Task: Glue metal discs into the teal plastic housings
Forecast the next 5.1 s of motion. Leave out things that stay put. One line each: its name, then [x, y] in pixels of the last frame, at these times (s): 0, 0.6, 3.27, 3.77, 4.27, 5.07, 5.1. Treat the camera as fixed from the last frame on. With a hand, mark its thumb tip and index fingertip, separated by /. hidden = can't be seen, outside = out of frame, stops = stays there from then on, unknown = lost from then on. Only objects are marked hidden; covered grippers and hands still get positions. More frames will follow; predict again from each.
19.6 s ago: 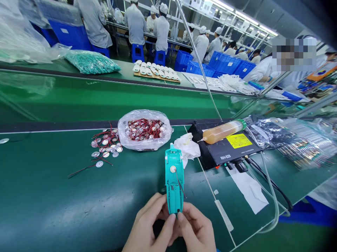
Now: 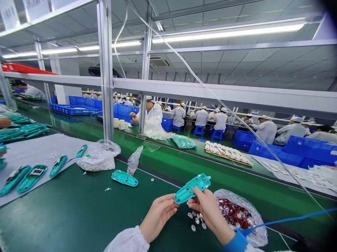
empty teal plastic housing: [192, 189] [187, 188] [196, 219] hidden hidden outside outside
left hand: [176, 199]/[177, 195] [173, 197]/[174, 195] outside/[197, 238] unknown
right hand: [188, 186]/[192, 191] [178, 186]/[183, 189] unknown

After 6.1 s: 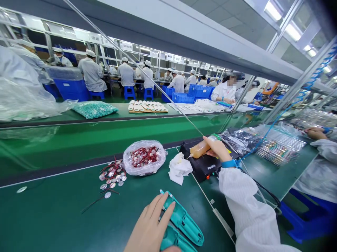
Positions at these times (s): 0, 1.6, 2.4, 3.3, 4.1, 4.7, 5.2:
empty teal plastic housing: [173, 239] [168, 231] stops
empty teal plastic housing: [183, 219] [178, 206] [178, 206] [178, 206] [187, 216] stops
amber glue syringe with green cap: [204, 146] [224, 144] [214, 147] [256, 143] [208, 162] [196, 166] [194, 166]
right hand: [205, 138]/[204, 144] [217, 144]/[227, 141] [207, 147]/[214, 145] [257, 143]/[255, 141] [211, 155]/[205, 149] [200, 162]/[196, 156] [195, 167]/[191, 157]

